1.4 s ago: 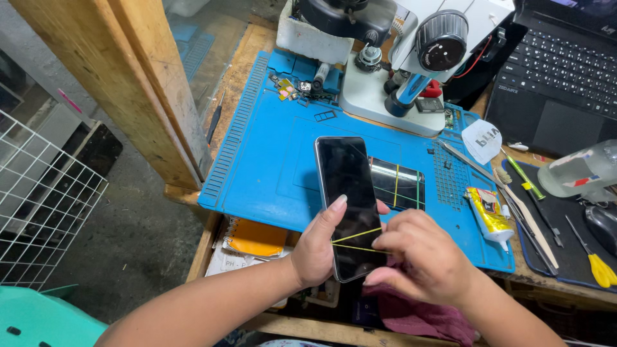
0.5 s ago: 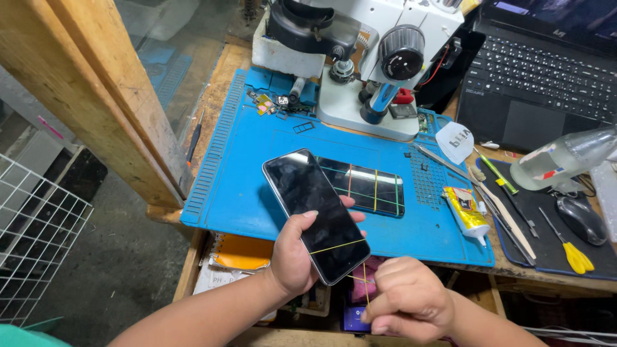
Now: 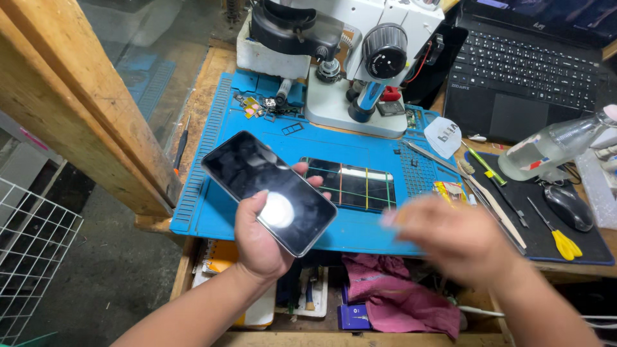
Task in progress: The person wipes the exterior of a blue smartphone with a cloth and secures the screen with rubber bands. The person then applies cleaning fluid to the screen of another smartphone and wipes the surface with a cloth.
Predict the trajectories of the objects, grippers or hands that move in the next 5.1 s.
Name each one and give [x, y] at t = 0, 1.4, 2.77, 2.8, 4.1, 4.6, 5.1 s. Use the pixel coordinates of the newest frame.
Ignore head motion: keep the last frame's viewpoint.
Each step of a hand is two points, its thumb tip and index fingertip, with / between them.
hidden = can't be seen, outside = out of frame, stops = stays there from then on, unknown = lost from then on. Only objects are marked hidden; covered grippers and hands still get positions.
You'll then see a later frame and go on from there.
black smartphone with silver edge: [269, 194] [295, 207] [359, 243] [360, 242] [349, 216] stops
pink cloth: [397, 298] [397, 298] [397, 298] [397, 298] [397, 298] [411, 288] [470, 293]
left hand: [262, 192]/[302, 168] [291, 202]/[334, 188] [339, 232]/[328, 203] [343, 235]/[330, 198] [318, 242]/[322, 180] [320, 236]/[319, 181] [461, 306]/[452, 279]
right hand: [414, 237]/[396, 225] [531, 150]/[540, 136] [392, 280]/[370, 208] [391, 279]/[370, 208] [451, 299]/[446, 286] [491, 310]/[480, 298] [497, 289]/[515, 276]

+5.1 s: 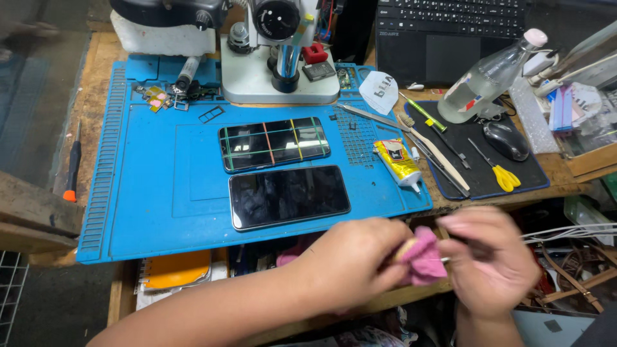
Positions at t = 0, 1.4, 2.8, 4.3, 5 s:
pink cloth: [416, 258] [346, 249] [367, 273] [366, 266] [403, 269]
clear bottle with pink-white cap: [485, 82] [485, 133] [459, 223] [477, 93] [477, 93]
left hand: [411, 272]/[400, 246] [347, 238]/[358, 235] [364, 265]/[377, 269] [362, 265]/[372, 246] [309, 256]/[308, 222]
right hand: [445, 244]/[460, 227] [452, 146]/[497, 105] [424, 233]/[413, 231] [389, 261]/[377, 249] [456, 260]/[455, 245]

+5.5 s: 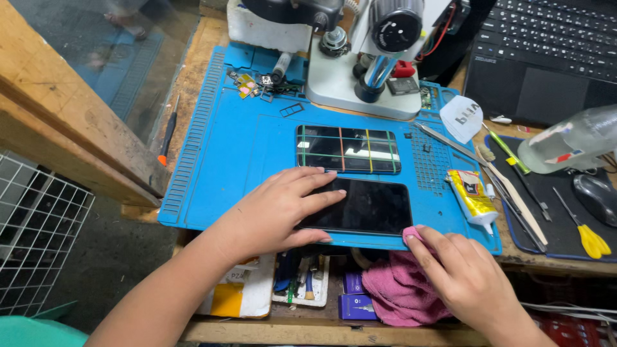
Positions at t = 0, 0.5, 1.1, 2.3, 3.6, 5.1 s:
pink cloth: [405, 285] [409, 282] [406, 281] [399, 279] [378, 284] [379, 280]
left hand: [325, 241]/[341, 192] [326, 239]/[340, 194] [325, 236]/[341, 195] [324, 238]/[340, 194] [302, 236]/[322, 176] [306, 244]/[318, 179]
right hand: [431, 268]/[412, 233] [439, 263]/[423, 236] [435, 264]/[417, 238] [413, 256]/[398, 233] [352, 253]/[345, 233] [378, 258]/[362, 238]

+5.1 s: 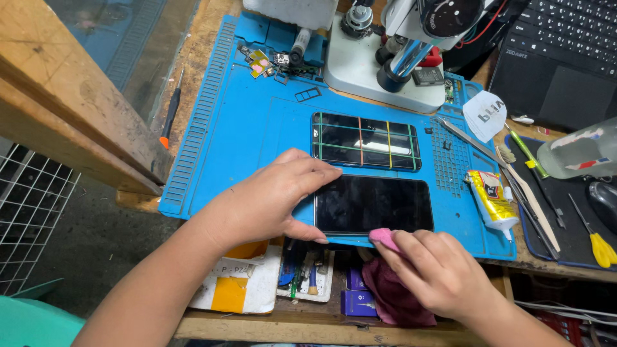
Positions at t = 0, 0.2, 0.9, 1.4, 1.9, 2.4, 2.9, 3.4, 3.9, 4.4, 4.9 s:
black smartphone with silver edge: [373, 206] [373, 206] [373, 206] [373, 206] [371, 206] [380, 219] [405, 223] [407, 228] [400, 228] [446, 250] [413, 270]
pink cloth: [395, 284] [395, 286] [393, 282] [392, 288] [440, 288] [427, 294] [413, 292] [402, 286] [417, 290] [483, 331] [476, 315]
left hand: [320, 243]/[337, 174] [321, 244]/[340, 173] [313, 247]/[339, 170] [312, 248]/[336, 171] [346, 248]/[349, 174] [368, 252]/[380, 200] [360, 244]/[395, 217] [356, 247]/[392, 225] [360, 253]/[392, 229] [388, 258]/[428, 233] [427, 301]/[482, 276]
right hand: [394, 261]/[380, 239] [365, 252]/[360, 241] [351, 255]/[334, 238] [350, 256]/[338, 239] [504, 264]/[507, 244] [437, 253]/[445, 236] [441, 261]/[453, 244] [414, 259]/[423, 231] [447, 240]/[464, 220] [494, 303]/[516, 293] [456, 302]/[482, 310]

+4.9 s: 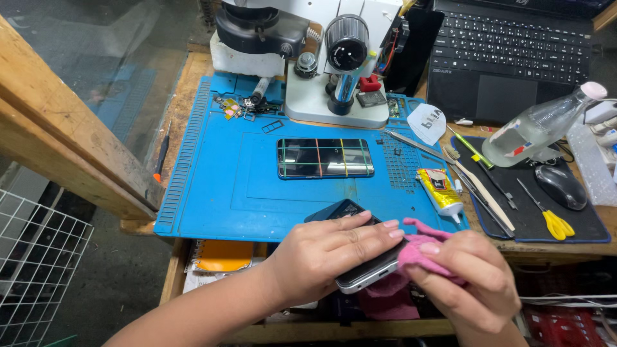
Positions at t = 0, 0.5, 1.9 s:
black smartphone with silver edge: [362, 246] [360, 253] [349, 233]
pink cloth: [410, 269] [416, 272] [385, 275]
left hand: [370, 264]/[397, 231] [363, 269]/[395, 247] [325, 263]/[341, 231]
right hand: [398, 264]/[408, 261] [403, 270]/[421, 262] [398, 246]/[383, 229]

